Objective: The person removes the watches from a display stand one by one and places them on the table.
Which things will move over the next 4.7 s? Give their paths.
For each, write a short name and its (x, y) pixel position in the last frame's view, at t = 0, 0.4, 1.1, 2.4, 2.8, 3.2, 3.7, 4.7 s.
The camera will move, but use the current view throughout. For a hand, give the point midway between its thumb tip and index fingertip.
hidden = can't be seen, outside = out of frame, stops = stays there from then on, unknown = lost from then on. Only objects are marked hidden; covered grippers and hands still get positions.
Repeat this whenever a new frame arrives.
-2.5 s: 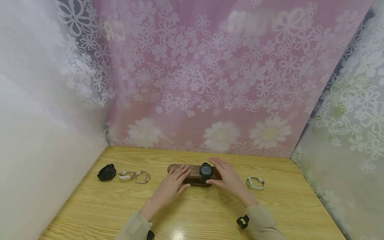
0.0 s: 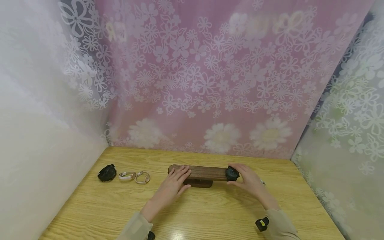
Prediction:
black digital watch: (232, 173) (241, 174) (261, 170) (279, 182) stops
right hand: (231, 173) (241, 173) (260, 171) (279, 182) (276, 184) (277, 186) (277, 184) (274, 177)

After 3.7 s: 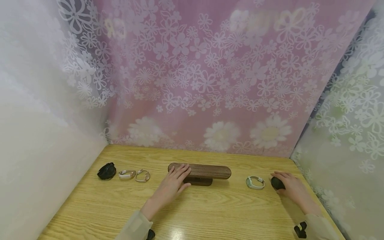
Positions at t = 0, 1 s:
right hand: (277, 182) (274, 175)

